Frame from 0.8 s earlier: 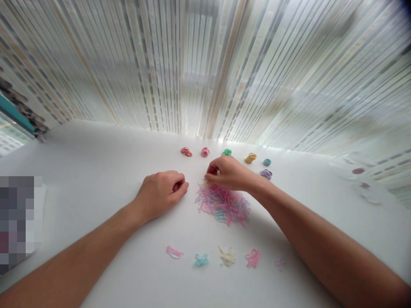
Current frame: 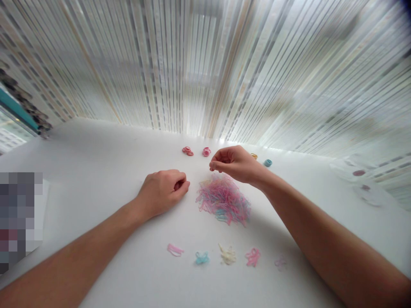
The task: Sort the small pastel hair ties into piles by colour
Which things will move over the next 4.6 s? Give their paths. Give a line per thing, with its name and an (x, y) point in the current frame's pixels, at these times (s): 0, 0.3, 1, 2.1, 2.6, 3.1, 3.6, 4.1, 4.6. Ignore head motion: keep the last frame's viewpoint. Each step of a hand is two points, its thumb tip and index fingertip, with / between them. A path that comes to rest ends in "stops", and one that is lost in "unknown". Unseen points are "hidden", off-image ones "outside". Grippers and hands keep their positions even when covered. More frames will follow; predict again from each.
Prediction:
pale yellow hair tie: (209, 171) (212, 173) (215, 172) (234, 247) (226, 252) (228, 251) hidden hidden hidden
right hand: (211, 167)/(215, 171) (212, 169)/(215, 168) (216, 171)/(219, 171) (240, 240)/(248, 256) (232, 248)/(233, 259) (236, 245)/(233, 249) (257, 226)/(253, 231) (279, 198)/(276, 209) (280, 197)/(276, 208)

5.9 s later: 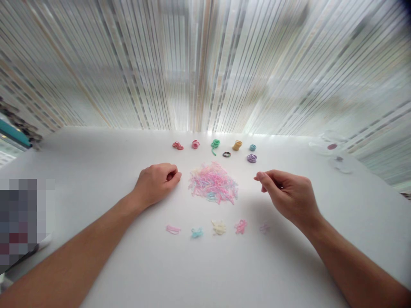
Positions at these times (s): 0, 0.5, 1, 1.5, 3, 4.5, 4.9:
light blue hair tie: hidden hidden hidden hidden (222, 199) (198, 233) (199, 234)
right hand: (258, 175)/(258, 184) (258, 175)/(257, 183) (260, 175)/(258, 184) (255, 177)/(256, 187) (228, 199)/(226, 202) (208, 231)/(203, 237) (208, 235)/(204, 239)

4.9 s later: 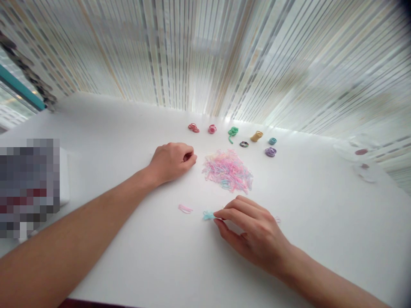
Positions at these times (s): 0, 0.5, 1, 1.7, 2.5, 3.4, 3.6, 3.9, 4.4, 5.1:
light blue hair tie: hidden hidden hidden hidden (240, 183) (253, 174) (253, 175) (250, 179) (226, 205) (207, 218)
right hand: (220, 218)/(215, 221) (241, 203)/(239, 205) (258, 184)/(255, 190) (260, 179)/(256, 180) (244, 186)/(241, 187) (261, 176)/(259, 180) (261, 176)/(259, 180) (257, 181)/(254, 186) (236, 209)/(234, 213) (215, 222)/(215, 228)

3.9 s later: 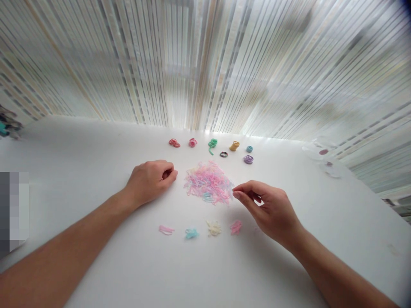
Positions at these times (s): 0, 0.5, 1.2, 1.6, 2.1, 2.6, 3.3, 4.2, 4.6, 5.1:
light blue hair tie: (229, 191) (206, 222) (189, 238) (189, 239) (191, 237) hidden hidden hidden hidden hidden
right hand: (236, 192)/(234, 197) (216, 225)/(214, 229) (197, 242)/(199, 249) (196, 242)/(198, 250) (206, 244)/(206, 244) (246, 178)/(248, 174) (243, 179)/(242, 179) (236, 188)/(232, 187) (236, 189)/(232, 190) (239, 186)/(238, 190)

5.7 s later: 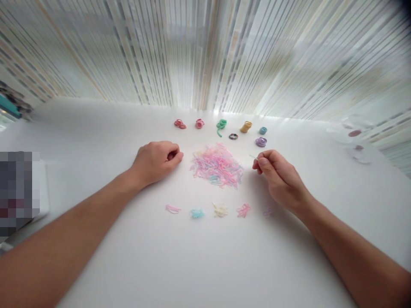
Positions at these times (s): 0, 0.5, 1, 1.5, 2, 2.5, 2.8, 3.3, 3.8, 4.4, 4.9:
light blue hair tie: (252, 157) (250, 162) (230, 181) (200, 207) (198, 213) (198, 214) (198, 214) hidden hidden hidden hidden
right hand: (259, 159)/(256, 166) (255, 162)/(252, 171) (238, 183)/(236, 187) (209, 211)/(209, 218) (205, 216)/(206, 221) (205, 216)/(206, 221) (206, 217)/(207, 222) (211, 215)/(210, 221) (235, 197)/(234, 202) (269, 149)/(263, 158) (261, 155)/(258, 161)

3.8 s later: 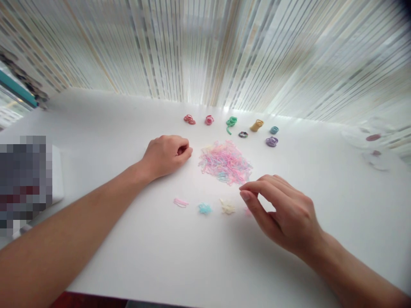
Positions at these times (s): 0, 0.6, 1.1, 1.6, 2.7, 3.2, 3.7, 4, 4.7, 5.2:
right hand: (245, 194)/(243, 199) (281, 148)/(273, 157) (272, 154)/(267, 160) (269, 157)/(267, 162) (266, 158)/(263, 164) (253, 163)/(251, 167) (242, 171)/(238, 175) (243, 169)/(238, 172) (242, 169)/(238, 172) (250, 164)/(247, 169)

